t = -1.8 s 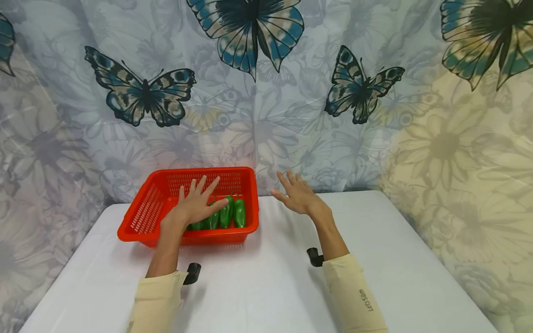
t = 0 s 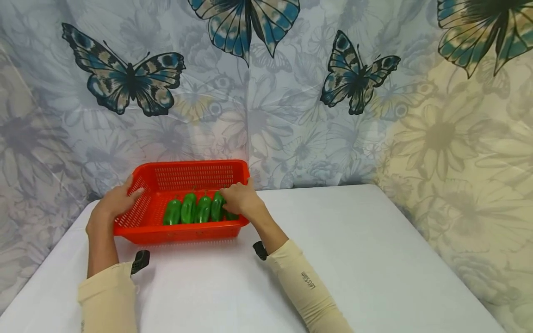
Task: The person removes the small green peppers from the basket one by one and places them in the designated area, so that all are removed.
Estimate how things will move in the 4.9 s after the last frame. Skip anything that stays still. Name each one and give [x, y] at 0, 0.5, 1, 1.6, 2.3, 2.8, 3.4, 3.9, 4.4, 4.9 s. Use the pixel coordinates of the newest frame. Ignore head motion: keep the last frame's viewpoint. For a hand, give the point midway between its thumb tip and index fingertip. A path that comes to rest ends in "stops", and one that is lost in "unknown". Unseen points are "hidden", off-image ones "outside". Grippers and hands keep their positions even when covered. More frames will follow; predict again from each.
green pepper: [232, 216] hidden hidden hidden hidden [221, 187] [244, 168] [268, 180] [273, 201] [270, 209]
right hand: [229, 203] [233, 211] [234, 216] [230, 218] [225, 208] [229, 193] [254, 173] [270, 184] [273, 201] [271, 209]

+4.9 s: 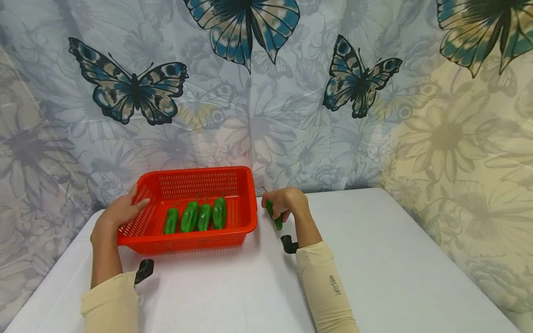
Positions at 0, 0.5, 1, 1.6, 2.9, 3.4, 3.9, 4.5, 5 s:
green pepper: [220, 214] [220, 214] [220, 214] [220, 214] [220, 214] [217, 214] [225, 210] [227, 205] [230, 202]
right hand: [275, 214] [274, 218] [277, 215] [278, 216] [227, 200] [225, 227] [218, 225] [231, 225] [235, 225]

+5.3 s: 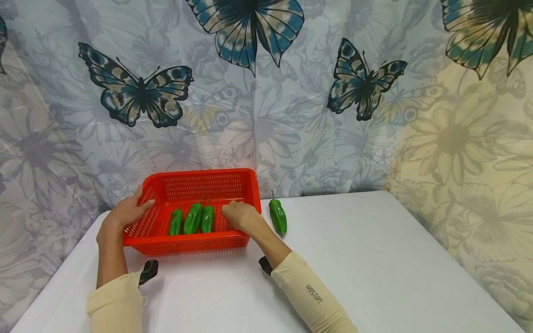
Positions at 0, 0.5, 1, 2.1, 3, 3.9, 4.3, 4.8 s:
green pepper: [233, 205] [233, 207] [232, 208] [295, 203] [295, 217] [291, 217] stops
right hand: [238, 224] [237, 224] [237, 215] [302, 203] [307, 218] [300, 215] [299, 209] [256, 179]

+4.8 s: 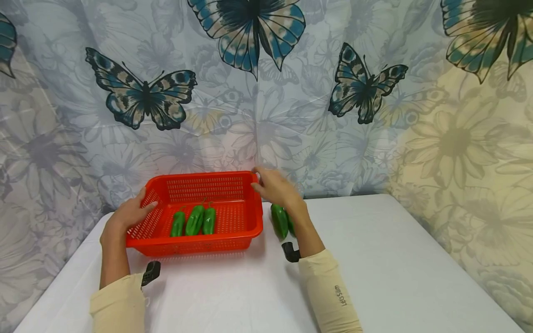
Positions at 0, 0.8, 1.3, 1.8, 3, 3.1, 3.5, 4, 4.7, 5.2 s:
green pepper: [209, 221] [209, 224] [213, 219] [219, 218] [232, 199] [236, 197] [251, 190] [276, 186] [300, 198] [308, 214]
left hand: [155, 195] [141, 201] stops
right hand: [258, 181] [212, 225] [217, 235] [225, 234] [237, 208] [240, 205] [258, 198] [283, 196] [307, 204] [314, 213]

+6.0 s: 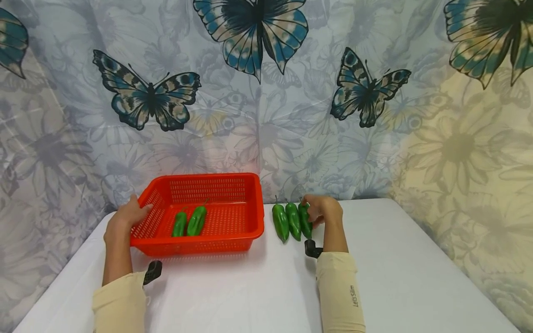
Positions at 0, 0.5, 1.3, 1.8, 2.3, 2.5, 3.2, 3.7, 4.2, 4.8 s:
green pepper: [197, 221] [197, 221] [197, 221] [197, 221] [196, 221] [200, 221] [231, 211] [224, 218] [222, 221] [217, 211]
right hand: [314, 213] [311, 203] [225, 201] [211, 229] [199, 233] [200, 234] [223, 233] [234, 221] [232, 225] [238, 213]

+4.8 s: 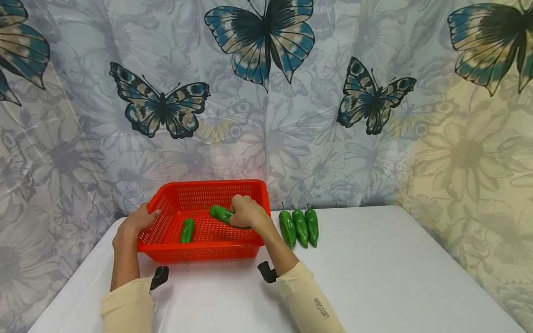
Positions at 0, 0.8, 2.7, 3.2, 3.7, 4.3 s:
green pepper: [225, 216] [274, 189] hidden [323, 226] [323, 225] hidden
right hand: [245, 219] [283, 194] unknown

